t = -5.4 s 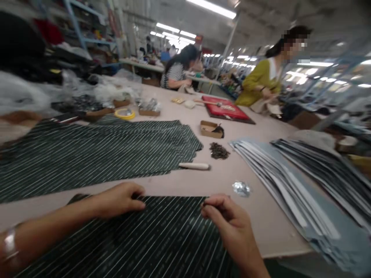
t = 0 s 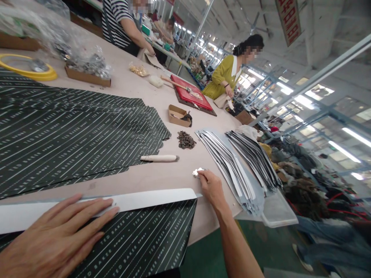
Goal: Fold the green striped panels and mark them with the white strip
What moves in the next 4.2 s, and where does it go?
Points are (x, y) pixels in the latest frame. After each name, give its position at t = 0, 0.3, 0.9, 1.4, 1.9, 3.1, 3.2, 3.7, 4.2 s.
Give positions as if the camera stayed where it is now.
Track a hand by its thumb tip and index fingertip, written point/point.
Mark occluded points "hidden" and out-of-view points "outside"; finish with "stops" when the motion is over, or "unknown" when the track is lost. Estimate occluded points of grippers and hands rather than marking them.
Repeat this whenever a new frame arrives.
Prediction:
green striped panel with white strip: hidden (113, 239) (31, 273) (30, 271) (31, 271) (33, 269) (33, 267) (27, 268) (33, 272)
small silver washer: hidden (199, 176) (147, 182) (148, 179) hidden hidden hidden (147, 173) (111, 203)
small silver washer: hidden hidden hidden (155, 176) hidden (142, 182) stops
right hand: (200, 175)/(195, 173) (202, 174)/(199, 172) (146, 183)/(143, 182) (159, 176)/(156, 174) (150, 176)/(141, 181) (153, 173)/(143, 172) (157, 171)/(148, 167) (153, 176)/(145, 172) (117, 202)/(104, 204)

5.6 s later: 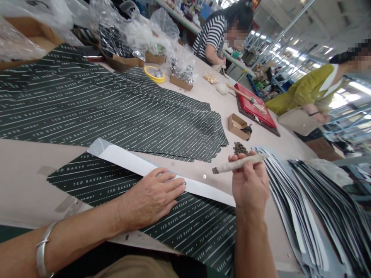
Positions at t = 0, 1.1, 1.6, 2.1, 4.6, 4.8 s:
green striped panel with white strip: (148, 207) (148, 201) (157, 207) (151, 204) hidden hidden
white-wrapped hand tool: (239, 163) (204, 182) (184, 170) (185, 173) (220, 174) (220, 174)
left hand: (177, 201)/(186, 192) (177, 197)/(183, 191) (177, 201)/(178, 197) (177, 199)/(177, 196) (145, 112)/(147, 106) (134, 106)/(138, 100)
right hand: (242, 162)/(242, 157) (216, 175)/(214, 197) (175, 149)/(185, 173) (188, 154)/(197, 178) (242, 162)/(239, 163) (241, 161)/(239, 165)

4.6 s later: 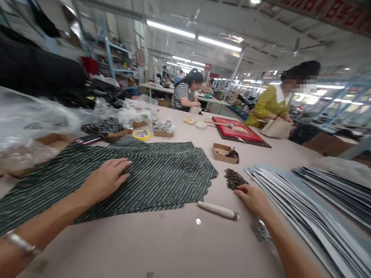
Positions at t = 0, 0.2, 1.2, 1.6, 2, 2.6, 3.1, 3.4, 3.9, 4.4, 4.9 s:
green striped panel with white strip: (125, 179) (125, 179) (125, 183) (122, 186) (119, 153) outside outside outside outside outside outside
small dark metal snap: hidden hidden (248, 197) (260, 214) (278, 239) outside (170, 259) (163, 256) (162, 259) (162, 260) hidden
left hand: (129, 172)/(132, 166) (121, 169)/(125, 162) (115, 171)/(116, 167) (112, 174)/(114, 176) (81, 144)/(83, 145) (168, 239)/(159, 242) (135, 255)/(133, 255) (147, 268)/(146, 265) (149, 268)/(151, 274) (158, 265)/(158, 265) (157, 258)/(150, 270)
right hand: (236, 190)/(235, 190) (236, 188)/(236, 193) (247, 195)/(247, 197) unknown

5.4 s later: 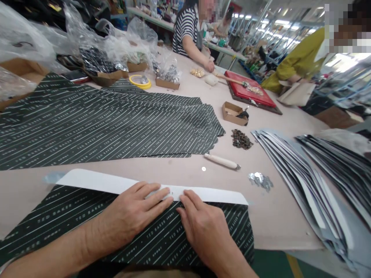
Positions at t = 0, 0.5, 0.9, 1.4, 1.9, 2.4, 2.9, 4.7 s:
green striped panel with white strip: (142, 228) (135, 222) (135, 223) (138, 227) (138, 224) (134, 228) (138, 227) (140, 224)
white-wrapped hand tool: (222, 161) (222, 161) (222, 161) (222, 161) (222, 161) (217, 160) (229, 175) (177, 178)
small silver washer: (204, 168) (204, 168) (202, 169) (200, 171) (169, 188) (170, 192) (170, 193) hidden
right hand: (184, 207)/(180, 199) (208, 169)/(204, 163) (208, 168)/(202, 164) (199, 171)/(199, 164) (176, 190)/(168, 187) (203, 163)/(203, 154) (243, 161)/(234, 169) (137, 168)/(158, 188)

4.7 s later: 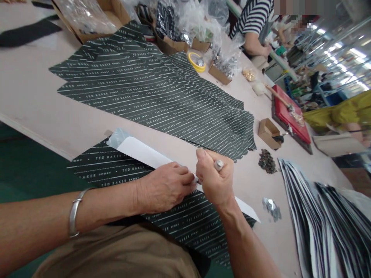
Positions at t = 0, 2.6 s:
white-wrapped hand tool: (209, 172) (227, 173)
right hand: (198, 151)/(208, 177) (270, 168)/(266, 162)

